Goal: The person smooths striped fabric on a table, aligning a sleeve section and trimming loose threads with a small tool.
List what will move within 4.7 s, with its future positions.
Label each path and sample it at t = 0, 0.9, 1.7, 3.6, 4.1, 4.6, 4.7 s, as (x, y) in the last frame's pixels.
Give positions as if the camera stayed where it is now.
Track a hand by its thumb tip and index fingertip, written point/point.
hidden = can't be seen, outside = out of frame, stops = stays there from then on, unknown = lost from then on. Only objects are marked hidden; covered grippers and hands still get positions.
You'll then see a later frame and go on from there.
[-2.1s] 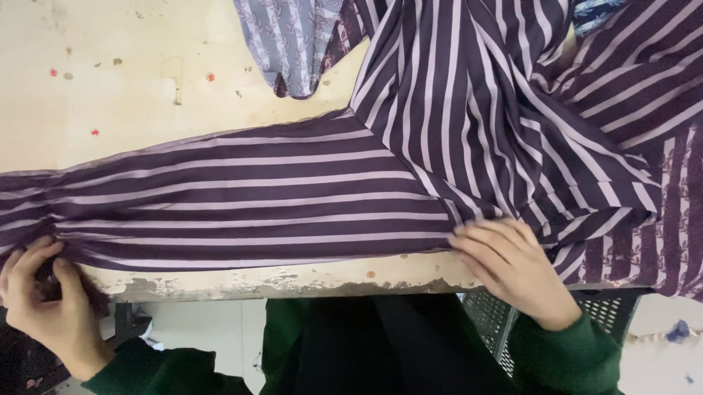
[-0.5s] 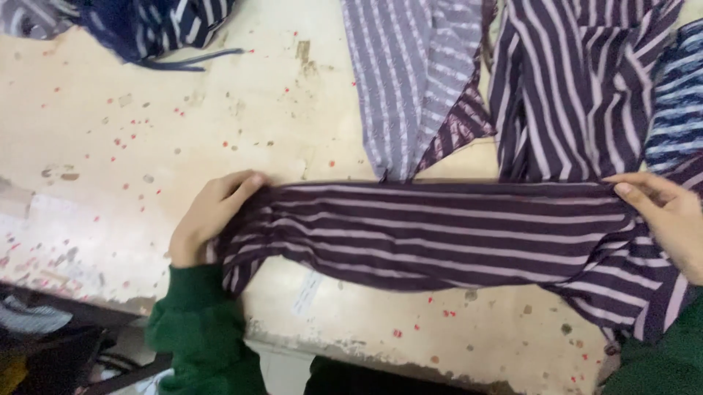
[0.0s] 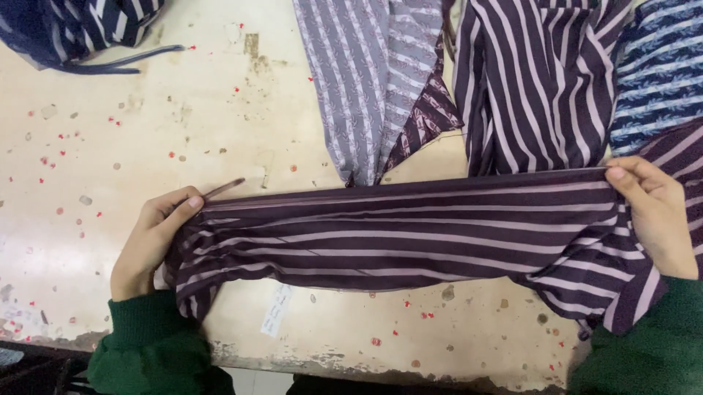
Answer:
purple striped long-sleeved dress: (527, 197) (518, 210) (511, 220) (521, 216) (525, 244) (487, 201) (461, 191)
left hand: (202, 196)/(199, 223) (130, 200)/(128, 198) (215, 214)/(214, 211) (196, 218)/(192, 207) outside (428, 339)/(462, 298) (423, 363)/(424, 311)

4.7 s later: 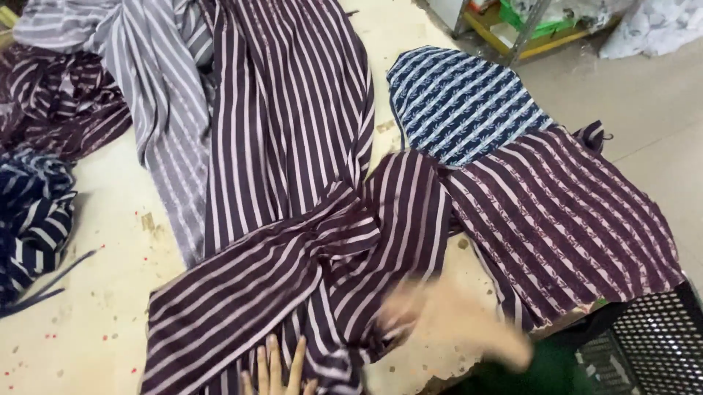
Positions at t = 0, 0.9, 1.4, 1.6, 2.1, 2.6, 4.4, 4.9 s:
purple striped long-sleeved dress: (286, 241) (223, 256) (219, 256) (219, 251) (217, 257) (220, 259) (208, 255) (212, 256)
left hand: (317, 376)/(301, 335) (324, 283)/(315, 282) (302, 279)/(323, 273) (323, 289)/(314, 271) (297, 273)/(314, 276) (303, 280)/(325, 273) (320, 363)/(292, 320) outside
right hand: (386, 304)/(374, 296) (337, 278)/(342, 247) (347, 270)/(336, 278) (330, 289)/(332, 263) (324, 278)/(328, 272) (326, 285)/(329, 261) (396, 222)/(404, 213) unknown

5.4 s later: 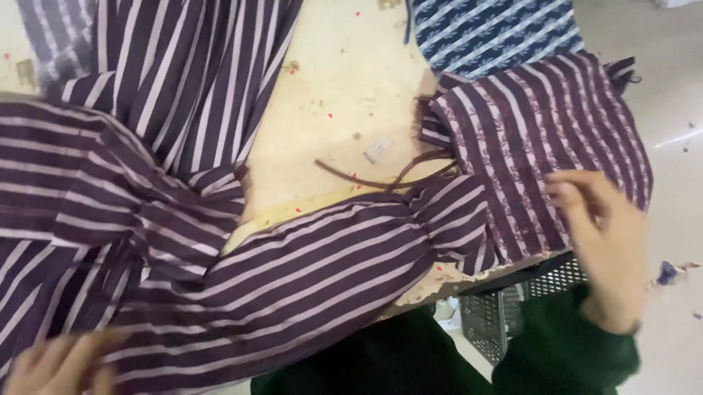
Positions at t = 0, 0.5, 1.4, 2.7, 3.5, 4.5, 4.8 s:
purple striped long-sleeved dress: (137, 197) (148, 181) (174, 180) (126, 187) (161, 185) (169, 176) (168, 181)
left hand: (102, 350)/(126, 334) (229, 263)/(218, 258) (192, 280)/(169, 274) (158, 246)/(150, 241) (151, 226)/(145, 226) (428, 202)/(429, 202) (423, 195)/(426, 206)
right hand: (555, 184)/(544, 178) (505, 225)/(519, 199) (542, 257)/(532, 225) unknown

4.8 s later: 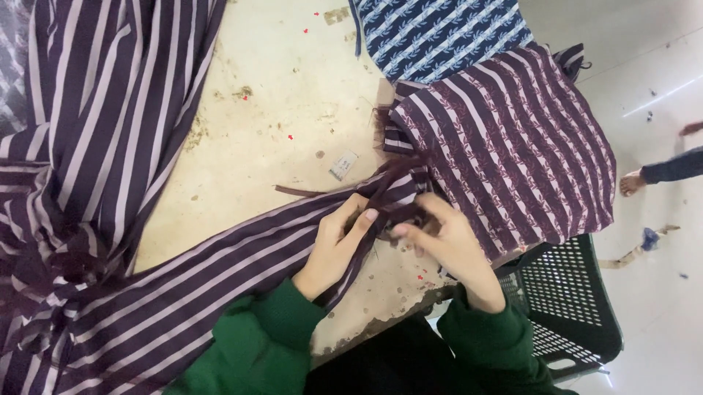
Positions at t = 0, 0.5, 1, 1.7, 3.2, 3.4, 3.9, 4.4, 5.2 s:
purple striped long-sleeved dress: (93, 236) (94, 231) (105, 227) (116, 223) (44, 263) (50, 281) (71, 283) (50, 222) (80, 178)
left hand: (371, 210)/(377, 219) (388, 244)/(387, 218) (389, 247)/(400, 228) (401, 256)/(414, 233) (326, 351)/(335, 322) outside outside outside outside
right hand: (403, 223)/(409, 207) (456, 225)/(452, 209) (443, 223)/(447, 220) (458, 216)/(466, 211) (423, 236)/(408, 228) (442, 223)/(426, 216) (445, 219)/(432, 214) (457, 124)/(451, 108) (447, 103)/(443, 87)

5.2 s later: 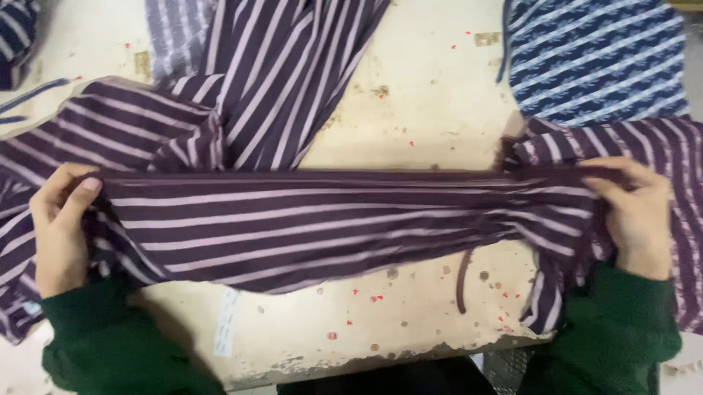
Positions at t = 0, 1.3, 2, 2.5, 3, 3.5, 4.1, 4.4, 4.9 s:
purple striped long-sleeved dress: (214, 165) (187, 179) (175, 230) (191, 228) (245, 237) (245, 231) (185, 269) (153, 299) (151, 296)
left hand: (96, 182)/(101, 181) (58, 187)/(49, 183) (193, 347)/(173, 315) (109, 287)/(22, 254) (252, 367)/(242, 331) outside outside outside outside

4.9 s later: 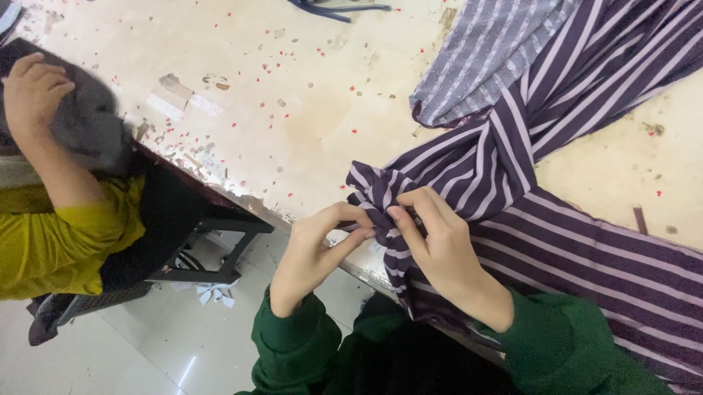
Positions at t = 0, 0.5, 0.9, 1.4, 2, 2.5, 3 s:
purple striped long-sleeved dress: (505, 181) (603, 153) (662, 119) (630, 152) (633, 165) (661, 176) (654, 181)
left hand: (373, 232)/(377, 222) (521, 171)/(539, 149) (563, 150)/(562, 146) (535, 133)/(566, 139) (546, 132)/(564, 143) (561, 157)/(571, 162) (573, 155)/(577, 163)
right hand: (391, 209)/(398, 207) (540, 169)/(529, 173) (574, 165)/(569, 155) (584, 244)/(589, 222) (540, 276)/(552, 266) (676, 319)/(646, 288) (586, 284)/(610, 263)

